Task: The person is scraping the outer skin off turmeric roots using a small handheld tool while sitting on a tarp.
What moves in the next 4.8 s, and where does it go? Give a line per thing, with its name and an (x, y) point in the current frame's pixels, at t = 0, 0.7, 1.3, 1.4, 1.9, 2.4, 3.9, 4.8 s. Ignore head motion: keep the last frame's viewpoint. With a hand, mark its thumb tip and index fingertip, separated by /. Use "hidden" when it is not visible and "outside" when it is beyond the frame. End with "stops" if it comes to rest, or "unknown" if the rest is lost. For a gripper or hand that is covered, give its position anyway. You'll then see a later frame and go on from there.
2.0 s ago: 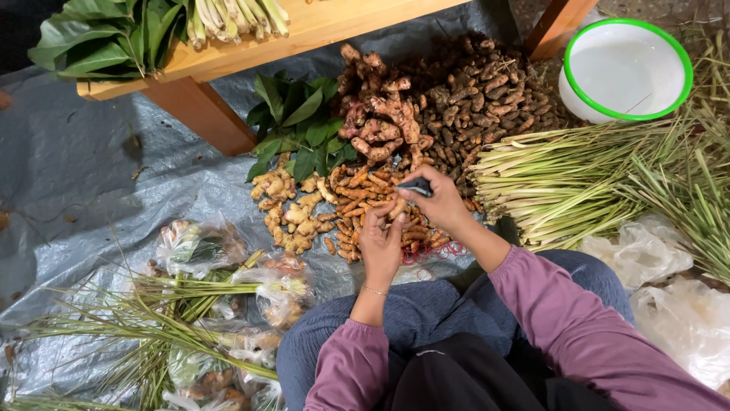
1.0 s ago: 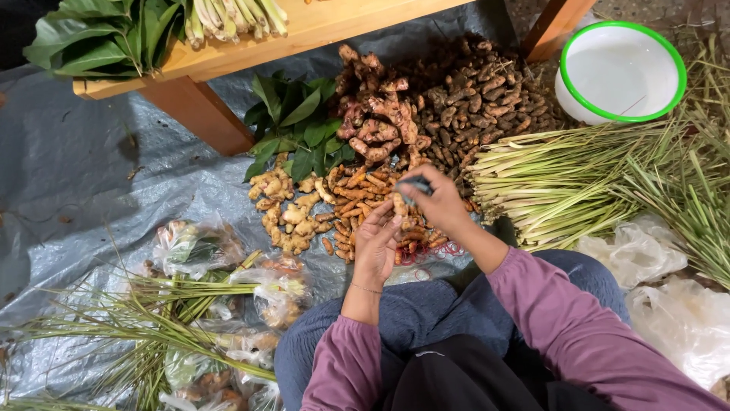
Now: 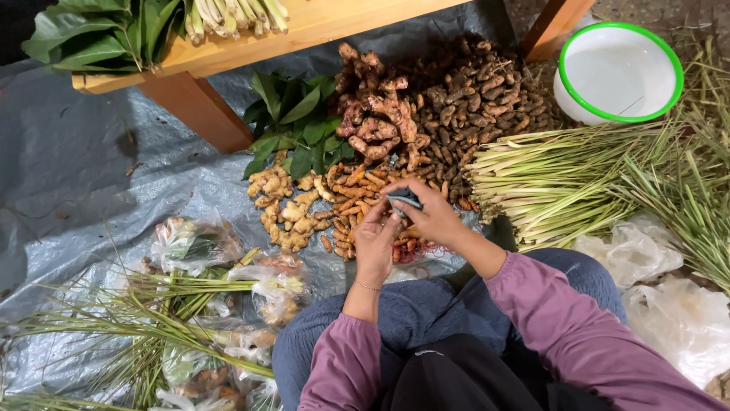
blue-gray scouring pad: (404, 200) (403, 200) (411, 191) (416, 187) (408, 192) (404, 198) (399, 199) outside
turmeric root: (389, 210) (389, 211) (394, 205) (396, 202) (389, 205) (386, 206) (374, 189) hidden
left hand: (399, 216)/(387, 198) (399, 216)/(384, 196) (402, 214)/(385, 199) (401, 212)/(386, 200) (393, 214)/(385, 199) (383, 212)/(385, 203) (370, 196)/(386, 196) (372, 200)/(375, 194)
right hand: (396, 201)/(387, 188) (395, 200)/(389, 190) (396, 190)/(396, 181) (401, 184)/(401, 177) (393, 193)/(394, 181) (393, 200)/(390, 190) (384, 208)/(390, 189) outside

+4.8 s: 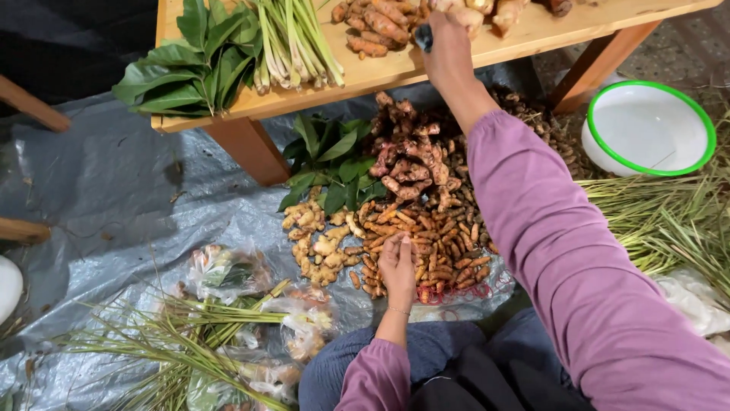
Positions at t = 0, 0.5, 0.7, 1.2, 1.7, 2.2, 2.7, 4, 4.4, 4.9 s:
blue-gray scouring pad: (423, 37) (447, 146) (436, 225) (422, 242) (421, 251) (427, 255) (439, 266) (451, 265) stops
turmeric root: hidden hidden hidden hidden hidden (415, 268) (423, 275) (425, 269) (424, 270) (430, 269)
left hand: (405, 240)/(408, 234) (392, 242)/(393, 235) (386, 242)/(384, 236) (395, 252)/(392, 245) (403, 263)/(398, 246) (410, 261)/(408, 249) (419, 274)/(419, 257) (423, 270)/(423, 261) (425, 269)/(422, 264) (430, 270)/(424, 266)
right hand: (418, 51)/(427, 30) (433, 151)/(438, 134) (428, 235)/(428, 221) (420, 244)/(416, 236) (423, 253)/(418, 247) (421, 258)/(416, 253) (429, 267)/(423, 258) (435, 266)/(433, 261) (430, 271)/(430, 260) (432, 257)/(431, 252)

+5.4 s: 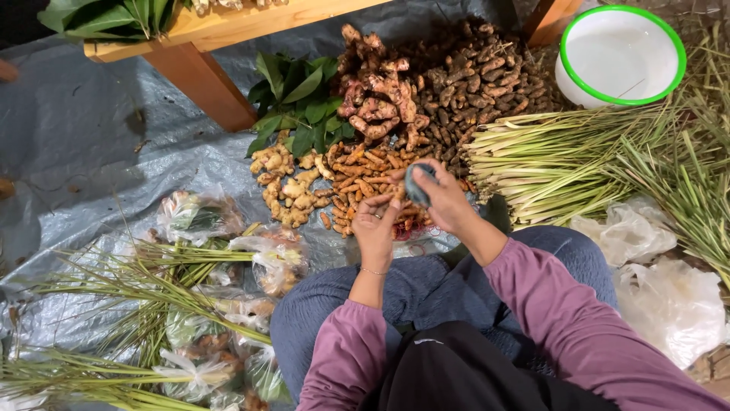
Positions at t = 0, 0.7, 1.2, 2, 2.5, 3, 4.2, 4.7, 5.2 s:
blue-gray scouring pad: (419, 184) (410, 189) (418, 184) (404, 190) (410, 188) (416, 186) (415, 187) (423, 180) (421, 179)
left hand: (397, 200)/(389, 196) (396, 203)/(387, 196) (385, 198)/(382, 191) (390, 200)/(384, 181) (399, 200)/(392, 184) (392, 197)/(390, 187) (403, 202)/(390, 186) (395, 199)/(389, 188) (390, 196)/(390, 195)
right hand: (405, 165)/(402, 163) (394, 193)/(394, 180) (406, 180)/(407, 176) (395, 191)/(388, 176) (402, 189)/(402, 180) (403, 179)/(402, 171) (399, 177)/(398, 170) (414, 168)/(414, 166) (413, 172)/(410, 167)

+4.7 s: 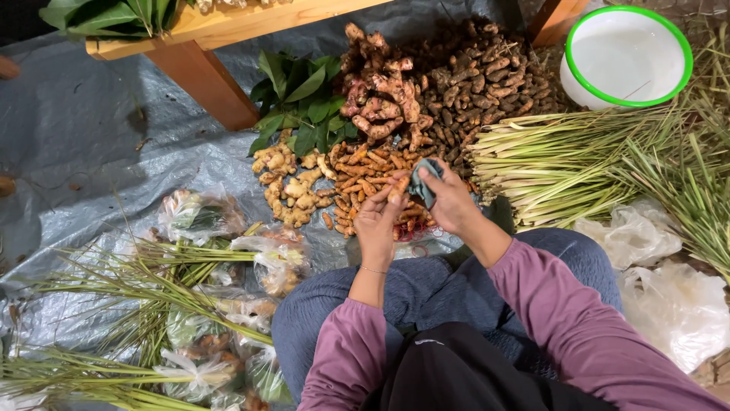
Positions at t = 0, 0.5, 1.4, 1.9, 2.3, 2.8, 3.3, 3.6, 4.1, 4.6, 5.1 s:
blue-gray scouring pad: (425, 180) (424, 180) (418, 186) (412, 190) (422, 181) (423, 184) (421, 191) (437, 185) (432, 202) (437, 219) (441, 222)
turmeric root: (400, 186) (401, 190) (402, 197) (395, 194) (399, 191) (402, 193) (400, 191) (404, 192) (412, 203) (419, 219) (422, 219)
left hand: (398, 199)/(392, 188) (392, 196)/(393, 195) (399, 200)/(397, 197) (392, 197)/(391, 193) (391, 194)/(393, 187) (397, 200)/(397, 188) (400, 201)/(395, 187) (403, 203)/(395, 184) (418, 211)/(409, 191) (432, 225)/(426, 204) (430, 223)/(431, 204)
right hand: (418, 169)/(417, 167) (416, 172)/(413, 168) (405, 183)/(406, 176) (397, 193)/(400, 181) (412, 175)/(414, 173) (408, 183)/(413, 174) (407, 190)/(412, 182) (424, 178)/(425, 170) (428, 198)/(417, 189) (434, 217)/(424, 199) (446, 219)/(432, 199)

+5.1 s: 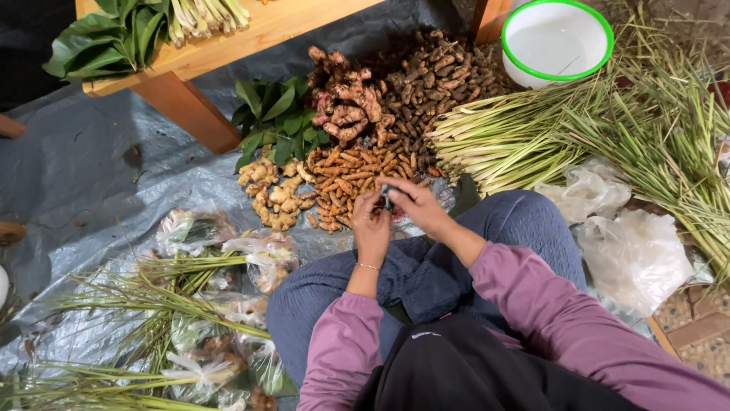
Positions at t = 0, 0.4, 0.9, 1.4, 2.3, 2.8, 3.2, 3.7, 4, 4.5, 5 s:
blue-gray scouring pad: (388, 196) (404, 191) (409, 186) (410, 185) (415, 187) (423, 175) (404, 188) (380, 181) (389, 155) (383, 166) (377, 174)
turmeric root: (379, 202) (390, 199) (383, 195) (391, 201) (394, 189) (396, 187) (388, 189) (368, 188) (371, 174) (371, 179) (366, 188)
left hand: (386, 205)/(384, 188) (395, 205)/(394, 190) (385, 200)/(377, 191) (397, 201)/(388, 199) (394, 197)/(386, 180) (384, 193)/(389, 180) (387, 194)/(391, 183) (368, 189)/(373, 178) (369, 183)/(365, 172) (374, 185)/(366, 174) (370, 193)/(362, 180)
right hand: (390, 192)/(378, 179) (400, 177)/(395, 171) (396, 178)/(399, 165) (400, 183)/(405, 179) (398, 181)/(399, 175) (419, 165)/(417, 163) (390, 185)/(392, 179) (368, 187)/(365, 180) (374, 151)/(375, 146) (370, 160)/(373, 157) (363, 171)/(365, 167)

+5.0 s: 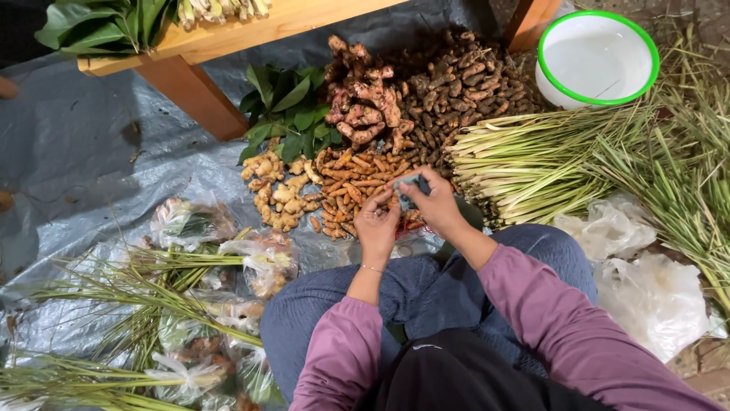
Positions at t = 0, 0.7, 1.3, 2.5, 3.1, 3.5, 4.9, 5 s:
blue-gray scouring pad: (411, 190) (413, 185) (390, 184) (404, 181) (405, 183) (406, 182) (418, 183) (419, 180)
left hand: (397, 205)/(389, 189) (398, 202)/(388, 191) (391, 196)/(385, 190) (387, 194)/(384, 187) (394, 198)/(394, 191) (380, 193)/(383, 182) (387, 193)/(388, 180) (388, 194)/(388, 182)
right hand: (395, 186)/(398, 181) (397, 180)/(396, 172) (387, 195)/(373, 178) (409, 171)/(402, 163) (397, 178)/(390, 174) (411, 166)/(400, 163) (405, 175)/(414, 169) (410, 169)/(418, 165)

